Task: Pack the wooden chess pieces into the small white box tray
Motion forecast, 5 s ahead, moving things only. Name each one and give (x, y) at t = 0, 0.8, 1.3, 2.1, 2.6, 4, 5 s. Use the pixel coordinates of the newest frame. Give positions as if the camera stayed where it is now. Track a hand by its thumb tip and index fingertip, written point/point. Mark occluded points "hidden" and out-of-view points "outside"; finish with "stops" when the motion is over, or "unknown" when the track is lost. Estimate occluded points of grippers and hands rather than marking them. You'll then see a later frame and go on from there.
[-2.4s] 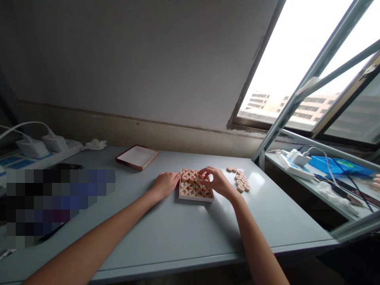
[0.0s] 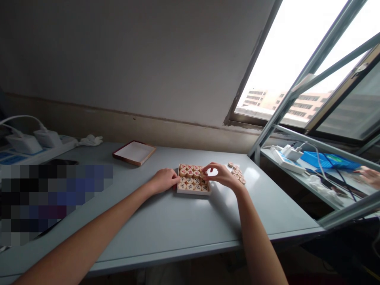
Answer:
round wooden chess piece: hidden hidden (221, 169) (182, 172) stops
round wooden chess piece: hidden hidden hidden hidden hidden (212, 171) (196, 170)
left hand: (181, 177)/(174, 189) (180, 178)/(174, 189) (179, 177)/(173, 187) (178, 170)/(175, 181) stops
right hand: (204, 178)/(203, 173) (220, 163)/(222, 157) (221, 168)/(220, 169) (183, 173)/(183, 167) (183, 175)/(183, 170) (213, 168)/(208, 166) (193, 172)/(190, 165)

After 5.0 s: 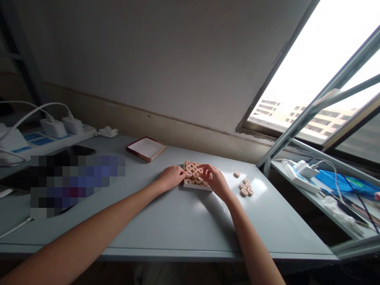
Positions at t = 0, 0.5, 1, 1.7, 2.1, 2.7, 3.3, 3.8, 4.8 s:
round wooden chess piece: (205, 173) (196, 174) stops
round wooden chess piece: (237, 174) (237, 174) (231, 173) (202, 174) stops
round wooden chess piece: (242, 187) (242, 187) (242, 187) (242, 187) (242, 187) (237, 187) (238, 188) (215, 175) (209, 177)
right hand: (201, 174)/(199, 167) (200, 174)/(197, 169) (233, 175)/(227, 173) (202, 177)/(200, 173) (202, 178)/(200, 172) (235, 185)/(237, 184) (239, 187)/(238, 182) (215, 175)/(213, 171) (212, 179)/(213, 180)

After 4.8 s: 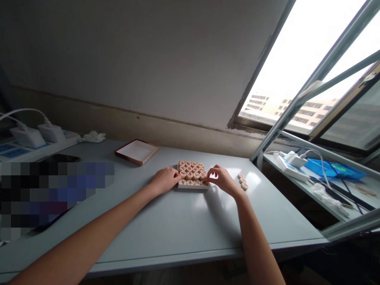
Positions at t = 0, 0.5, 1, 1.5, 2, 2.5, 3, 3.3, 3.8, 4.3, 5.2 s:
round wooden chess piece: hidden hidden (230, 187) (183, 179) stops
round wooden chess piece: (245, 187) (245, 187) (245, 187) (245, 187) (243, 188) (242, 189) (192, 178) stops
round wooden chess piece: (243, 181) (243, 181) (243, 181) (243, 181) (243, 181) (243, 181) (243, 181) (243, 181) (240, 184) (202, 181) (198, 180)
right hand: (207, 178)/(208, 179) (235, 183)/(243, 184) (224, 182)/(226, 183) (184, 182)/(183, 177) (227, 173)/(229, 170) (238, 187)/(237, 183) (192, 182)/(191, 174) (196, 179)/(195, 173) (239, 180)/(240, 177) (201, 183)/(201, 178) (235, 175)/(230, 173)

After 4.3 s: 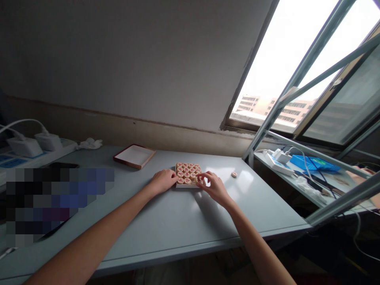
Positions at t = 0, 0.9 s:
right hand: (198, 182)/(198, 178) (229, 174)/(224, 172)

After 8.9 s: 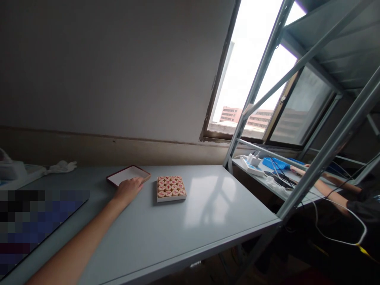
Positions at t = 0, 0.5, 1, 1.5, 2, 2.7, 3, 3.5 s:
printed cardboard box lid: (129, 176) (131, 175) (170, 160) (169, 179) (170, 185) stops
left hand: (142, 184)/(142, 183) (141, 183)/(142, 184) (154, 158)/(156, 159) (152, 178)/(156, 167) (160, 183)/(148, 171) (165, 186)/(159, 177) (159, 181)/(158, 175) (160, 184)/(156, 179)

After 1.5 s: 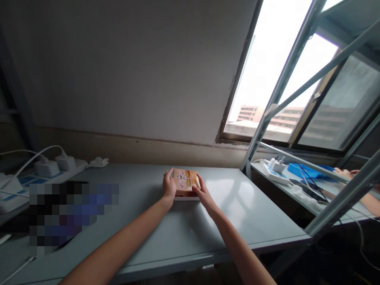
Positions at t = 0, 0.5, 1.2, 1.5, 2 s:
left hand: (170, 178)/(173, 168) (177, 184)/(166, 171) (181, 187)/(176, 177) (176, 181)/(175, 175) (177, 184)/(173, 179)
right hand: (192, 185)/(195, 174) (194, 189)/(193, 179) (193, 191)/(195, 181) (196, 173)/(196, 169) (192, 174)/(192, 170)

